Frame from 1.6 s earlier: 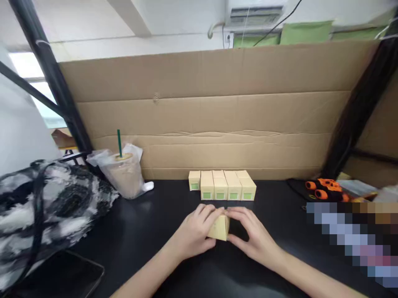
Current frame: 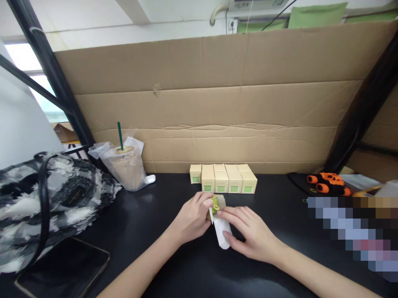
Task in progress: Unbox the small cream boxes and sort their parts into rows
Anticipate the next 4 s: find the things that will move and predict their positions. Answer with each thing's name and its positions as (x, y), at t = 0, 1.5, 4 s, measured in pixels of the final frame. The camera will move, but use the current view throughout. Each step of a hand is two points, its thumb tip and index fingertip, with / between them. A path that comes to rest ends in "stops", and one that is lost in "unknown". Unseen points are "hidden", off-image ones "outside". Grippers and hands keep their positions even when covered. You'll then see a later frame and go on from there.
small cream box: (216, 213) (207, 193) (162, 180)
green plastic lid: (215, 204) (237, 209) (238, 210)
small yellow loop hook: (216, 208) (239, 204) (239, 206)
left hand: (208, 213)/(216, 205) (208, 193)/(200, 186) (174, 173)/(162, 168)
right hand: (228, 231)/(218, 215) (240, 204)/(238, 208) (245, 201)/(240, 194)

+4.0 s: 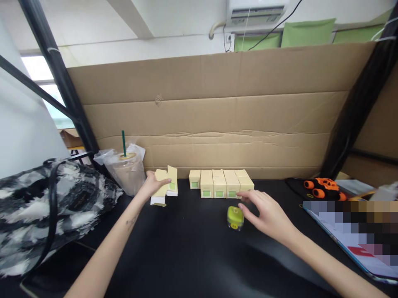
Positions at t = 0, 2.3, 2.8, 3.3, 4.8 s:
clear plastic cup with yellow sticker: (234, 225) (234, 225) (234, 225) (234, 225) (201, 208)
right hand: (242, 205)/(237, 198) (232, 219)/(229, 205) (232, 218)/(229, 206) (230, 224)/(228, 204) (236, 206)/(236, 211)

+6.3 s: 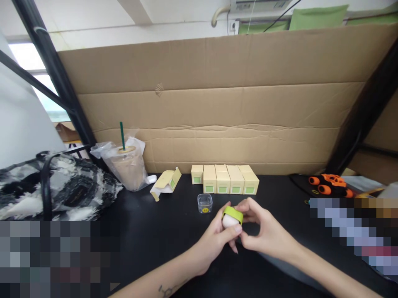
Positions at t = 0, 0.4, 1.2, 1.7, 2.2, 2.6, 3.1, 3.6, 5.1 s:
green plastic lid: (233, 215) (239, 222) (249, 200) (238, 222) (233, 210) (235, 221) (234, 218) (232, 224) (251, 206)
white egg-shaped piece: (230, 222) (233, 229) (232, 211) (231, 203) stops
small yellow loop hook: hidden hidden hidden (249, 221) (242, 211) (244, 221) (242, 219) (241, 224) (239, 229)
left hand: (243, 226)/(232, 204) (242, 239)/(241, 235) (234, 208)/(234, 196) (232, 212)/(232, 213) (229, 212)/(226, 201) (239, 223)/(238, 220) (233, 215)/(239, 218) (239, 228)/(234, 224) (239, 227)/(226, 218)
right hand: (241, 234)/(237, 220) (243, 241)/(231, 213) (245, 208)/(240, 195) (236, 236)/(234, 209) (241, 213)/(241, 211) (240, 221)/(243, 224) (240, 223)/(245, 222) (237, 241)/(237, 222) (238, 239)/(234, 234)

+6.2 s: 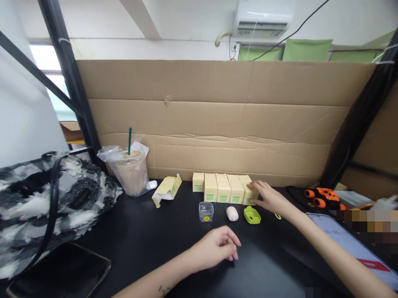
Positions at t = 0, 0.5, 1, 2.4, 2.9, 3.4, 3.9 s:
small cream box: (251, 193) (255, 195) (238, 226) (230, 225) (232, 223) (227, 219) (217, 195)
green plastic lid: hidden hidden hidden (229, 224) (231, 222) (242, 220) (242, 231)
clear plastic cup with yellow sticker: hidden hidden hidden hidden hidden (233, 219) (244, 243)
left hand: (238, 251)/(239, 247) (236, 234)/(235, 212) (236, 241)/(238, 209) (221, 238)/(228, 221) (224, 237)/(228, 232) (222, 228)/(229, 220) (212, 199)/(200, 183)
right hand: (253, 199)/(247, 188) (259, 201)/(252, 182) (244, 232)/(236, 215) (245, 239)/(236, 230) (241, 224)/(243, 220) (252, 227)/(252, 229) (248, 222)/(251, 229)

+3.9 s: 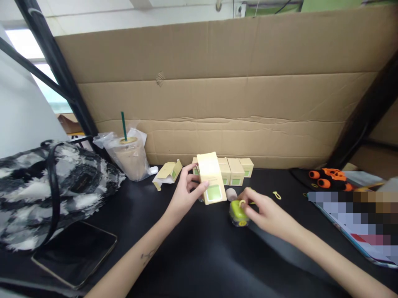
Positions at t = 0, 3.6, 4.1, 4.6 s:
small cream box: (211, 177) (133, 196) stops
right hand: (245, 202)/(247, 208) (238, 228)/(227, 223) (238, 227)/(227, 222) (244, 207)/(236, 203)

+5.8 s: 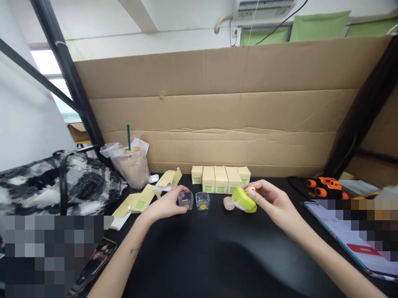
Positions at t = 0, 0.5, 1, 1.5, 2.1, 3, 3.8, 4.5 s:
green plastic lid: (244, 199) (238, 204) (225, 216) (226, 219) (223, 217) (221, 218) (224, 223) (256, 182)
white egg-shaped piece: (241, 206) (234, 211) (219, 218) (220, 221) (220, 224) (218, 226) (221, 230) (221, 192)
left hand: (186, 207)/(189, 193) (195, 199)/(194, 185) (218, 206)/(225, 220) (228, 223)/(218, 220) (229, 222)/(220, 216) (228, 224)/(222, 212) (231, 237)/(229, 210) (221, 200)/(224, 191)
right hand: (249, 191)/(246, 194) (242, 197)/(240, 200) (229, 224)/(224, 210) (229, 233)/(224, 216) (231, 232)/(218, 208) (231, 236)/(215, 212) (234, 240)/(213, 220) (254, 185)/(256, 173)

